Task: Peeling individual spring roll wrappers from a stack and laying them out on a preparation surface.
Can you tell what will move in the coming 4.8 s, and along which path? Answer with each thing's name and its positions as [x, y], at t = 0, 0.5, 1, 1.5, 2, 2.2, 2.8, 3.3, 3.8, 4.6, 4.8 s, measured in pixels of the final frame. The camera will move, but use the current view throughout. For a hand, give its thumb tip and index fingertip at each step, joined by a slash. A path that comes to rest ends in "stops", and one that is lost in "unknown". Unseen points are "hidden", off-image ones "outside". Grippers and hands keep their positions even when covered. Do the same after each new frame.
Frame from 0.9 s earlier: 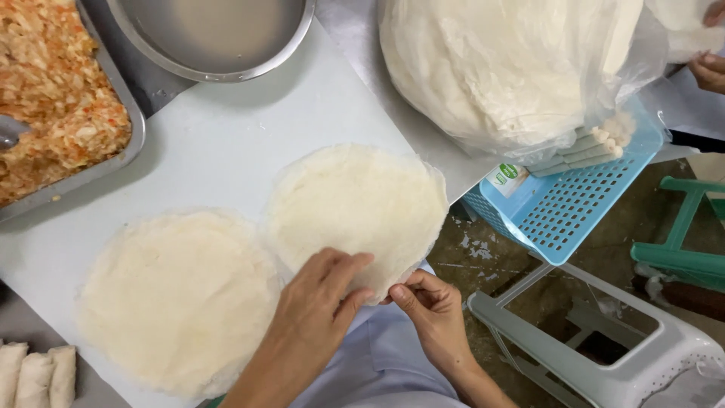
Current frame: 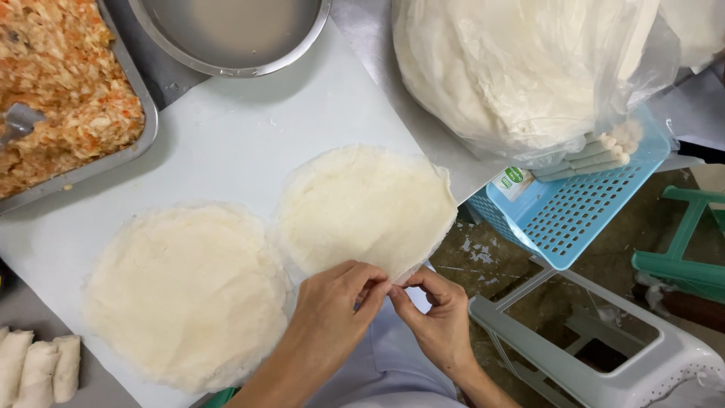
thin stack of spring roll wrappers: [367, 215] [368, 223] [370, 224] [370, 218] [360, 224] [355, 212] [364, 236] [361, 266] [352, 257] [265, 284] [276, 281]
left hand: [382, 285]/[385, 290] [354, 253]/[355, 264] [390, 279]/[394, 287] [382, 259]/[378, 279] [380, 237]/[373, 238] [386, 248]/[401, 246] [338, 253]/[353, 228] [314, 225]/[327, 216] [345, 256]/[327, 216] [237, 295]/[210, 265] [244, 274]/[250, 257]
right hand: [391, 285]/[388, 288] [409, 284]/[410, 290] [405, 289]/[402, 294] [411, 265]/[413, 268] [423, 268]/[424, 279] [416, 251]/[423, 235] [418, 227]/[407, 212] [416, 230]/[413, 231] [373, 222]/[373, 218] [268, 243]/[272, 257] [253, 271]/[259, 241]

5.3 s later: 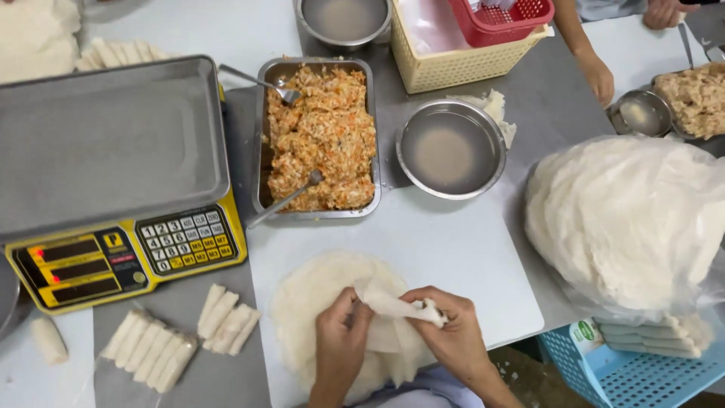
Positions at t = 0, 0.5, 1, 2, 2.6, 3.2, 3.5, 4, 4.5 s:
thin stack of spring roll wrappers: [402, 323] [427, 349] [440, 342] [443, 342] [498, 322] [457, 397] [399, 321] [380, 313] [380, 312]
single round spring roll wrapper: hidden hidden [382, 329] [351, 371] [330, 367] [323, 336] stops
left hand: [370, 304]/[368, 315] [416, 318]/[395, 297] [355, 284]/[359, 284] [329, 325]/[305, 358] [315, 343]/[315, 295] [410, 403]/[396, 328] [348, 331]/[334, 293] [423, 372]/[423, 350] [398, 338]/[399, 347]
right hand: [409, 309]/[403, 304] [435, 320]/[425, 309] [466, 315]/[454, 315] [472, 320]/[474, 323] [514, 324]/[511, 289] [469, 383]/[454, 353] [493, 290]/[444, 293] [433, 355]/[433, 332] [435, 350]/[445, 348]

